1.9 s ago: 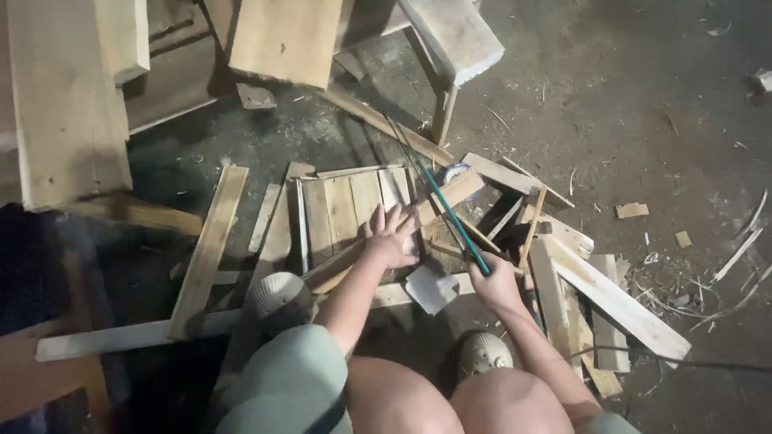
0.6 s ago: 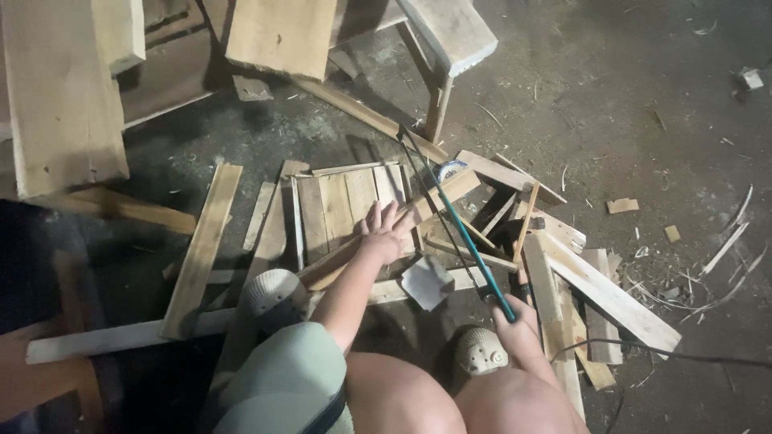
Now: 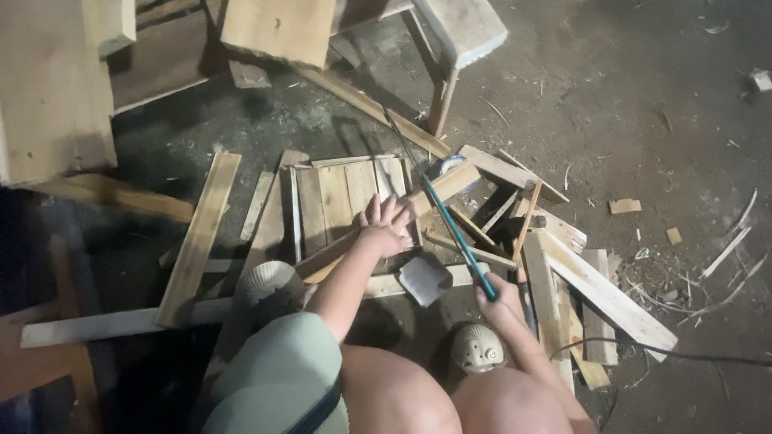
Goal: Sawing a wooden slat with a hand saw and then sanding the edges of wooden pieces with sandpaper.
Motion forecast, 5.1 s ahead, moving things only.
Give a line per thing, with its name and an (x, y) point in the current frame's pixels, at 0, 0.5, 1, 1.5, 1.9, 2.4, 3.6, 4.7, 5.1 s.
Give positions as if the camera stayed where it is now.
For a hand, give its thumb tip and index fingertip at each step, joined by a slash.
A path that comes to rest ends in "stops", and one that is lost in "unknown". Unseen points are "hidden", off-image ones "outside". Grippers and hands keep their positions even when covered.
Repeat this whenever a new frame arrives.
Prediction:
teal-framed hacksaw: (445, 215) (434, 195) (429, 190) (445, 216) (460, 240) (463, 233) (429, 192) (457, 233) (457, 230)
right hand: (474, 291)/(472, 286) (462, 261)/(463, 267) (459, 264)/(460, 269) (475, 291)/(474, 298) (494, 321)/(489, 314) (502, 307)/(502, 296) (456, 273)/(456, 272) (502, 311)/(502, 303) (496, 311)/(491, 313)

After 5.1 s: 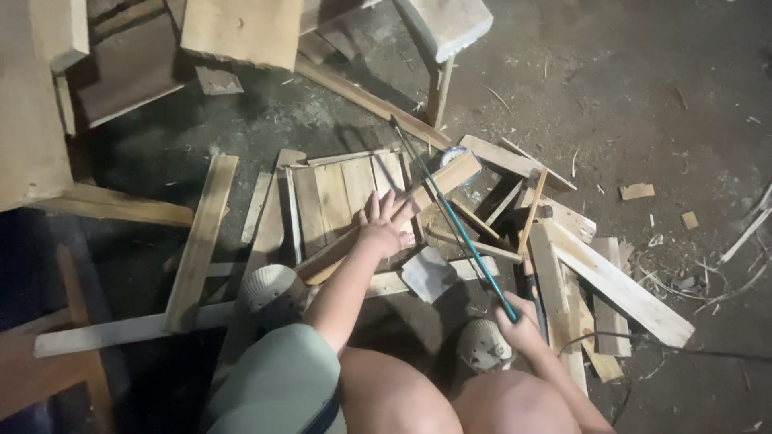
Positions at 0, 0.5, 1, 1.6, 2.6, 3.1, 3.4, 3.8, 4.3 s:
teal-framed hacksaw: (457, 227) (434, 194) (472, 241) (469, 238) (442, 199) (433, 187) (441, 197) (457, 225) (452, 208)
left hand: (412, 233)/(408, 204) (412, 232)/(407, 207) (414, 234)/(409, 201) (415, 247)/(408, 202) (412, 253)/(406, 208) (415, 237)/(406, 209) (413, 234)/(405, 209) (413, 240)/(406, 203) (415, 252)/(407, 203)
right hand: (499, 310)/(494, 312) (471, 278)/(470, 279) (513, 330)/(518, 316) (510, 317)/(508, 312) (476, 270)/(475, 267) (462, 265)/(461, 266) (468, 280)/(469, 279) (495, 311)/(491, 299) (487, 290)/(488, 279)

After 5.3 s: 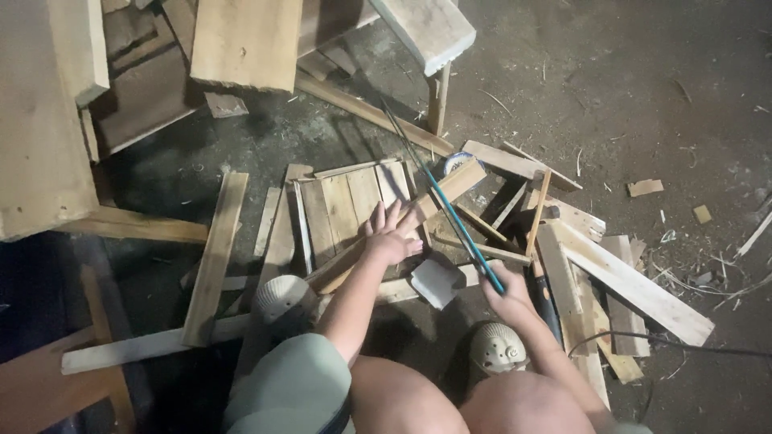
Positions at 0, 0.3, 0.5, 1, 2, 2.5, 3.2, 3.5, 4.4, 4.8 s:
teal-framed hacksaw: (446, 205) (463, 230) (462, 225) (437, 193) (467, 236) (452, 205) (479, 249) (479, 240) (476, 235) (463, 232)
left hand: (420, 240)/(413, 211) (419, 246)/(411, 211) (419, 251)/(412, 210) (420, 248)/(411, 208) (420, 256)/(413, 209) (421, 256)/(414, 207) (421, 246)/(412, 206) (420, 255)/(412, 205) stops
right hand: (479, 279)/(478, 282) (508, 317)/(514, 301) (505, 309)/(512, 296) (475, 262)/(468, 258) (514, 315)/(512, 314) (487, 281)/(485, 285) (523, 337)/(520, 320) (526, 319)/(522, 315) (531, 317)/(531, 303) (510, 309)/(509, 307)

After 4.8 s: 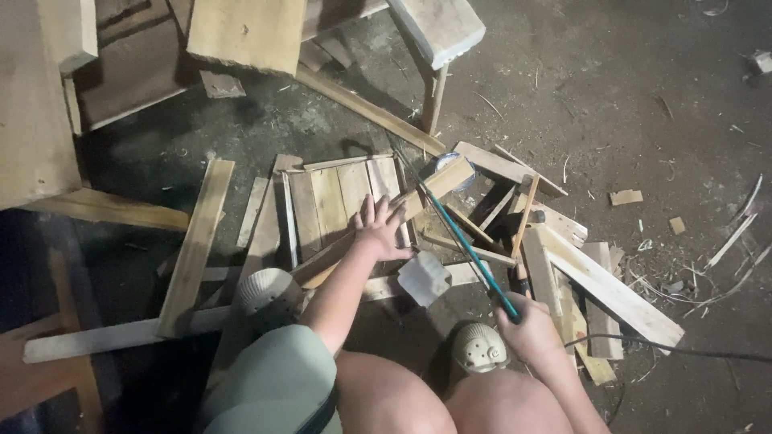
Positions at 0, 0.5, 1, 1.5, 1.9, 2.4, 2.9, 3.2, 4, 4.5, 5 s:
teal-framed hacksaw: (456, 234) (455, 225) (449, 214) (422, 188) (425, 192) (464, 241) (465, 237) (446, 219) (455, 224) (433, 201) (427, 199)
left hand: (411, 254)/(404, 204) (414, 253)/(405, 208) (420, 254)/(407, 204) (419, 253)/(404, 211) (412, 231)/(401, 212) (411, 241)/(404, 206) (413, 250)/(405, 203) (414, 247)/(406, 207) (411, 237)/(405, 205) (414, 249)/(402, 212) (410, 250)/(400, 215)
right hand: (500, 312)/(498, 310) (500, 306)/(495, 304) (492, 300)/(490, 295) (460, 265)/(459, 267) (462, 272)/(463, 276) (508, 324)/(508, 312) (508, 315)/(505, 312) (479, 301)/(478, 306) (491, 310)/(489, 312) (468, 276)/(468, 278) (462, 281)/(462, 281)

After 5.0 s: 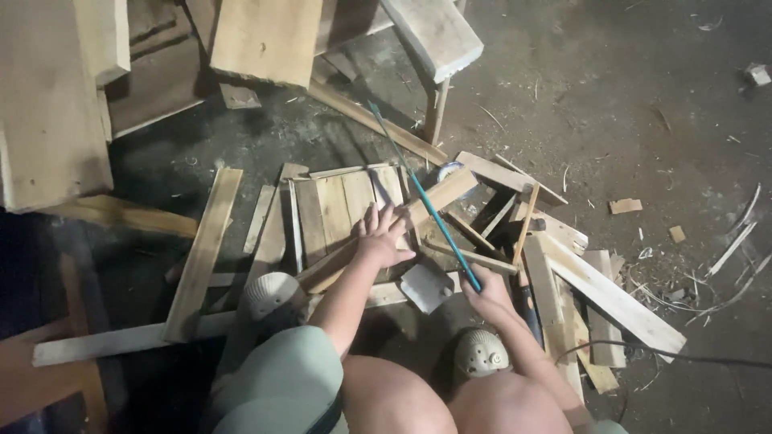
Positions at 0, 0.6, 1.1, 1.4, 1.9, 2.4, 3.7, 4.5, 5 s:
teal-framed hacksaw: (428, 204) (467, 247) (467, 244) (467, 240) (438, 208) (432, 202) (425, 195) (419, 194) (457, 246)
right hand: (463, 284)/(463, 283) (512, 327)/(507, 324) (514, 324)/(509, 319) (514, 321)/(508, 316) (474, 282)/(472, 283) (466, 275)/(466, 276) (455, 276)/(455, 279) (458, 278)/(460, 281) (497, 322)/(496, 323)

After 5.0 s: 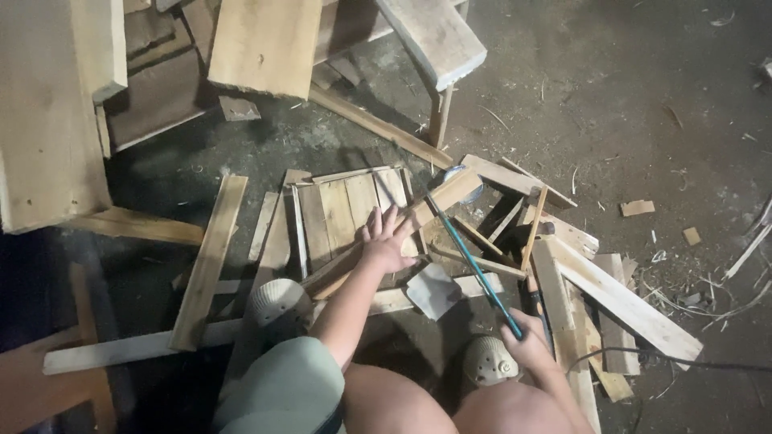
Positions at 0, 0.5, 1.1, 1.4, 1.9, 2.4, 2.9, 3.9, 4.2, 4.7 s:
teal-framed hacksaw: (464, 251) (442, 229) (445, 205) (441, 214) (467, 243) (465, 230) (437, 197) (463, 233) (455, 238) (453, 228)
right hand: (507, 329)/(505, 330) (482, 314)/(484, 295) (479, 279)/(479, 284) (473, 292)/(479, 292) (512, 330)/(509, 326) (513, 307)/(510, 298) (476, 268)/(473, 271) (498, 313)/(495, 312) (496, 315)/(496, 314) (493, 304)/(494, 297)

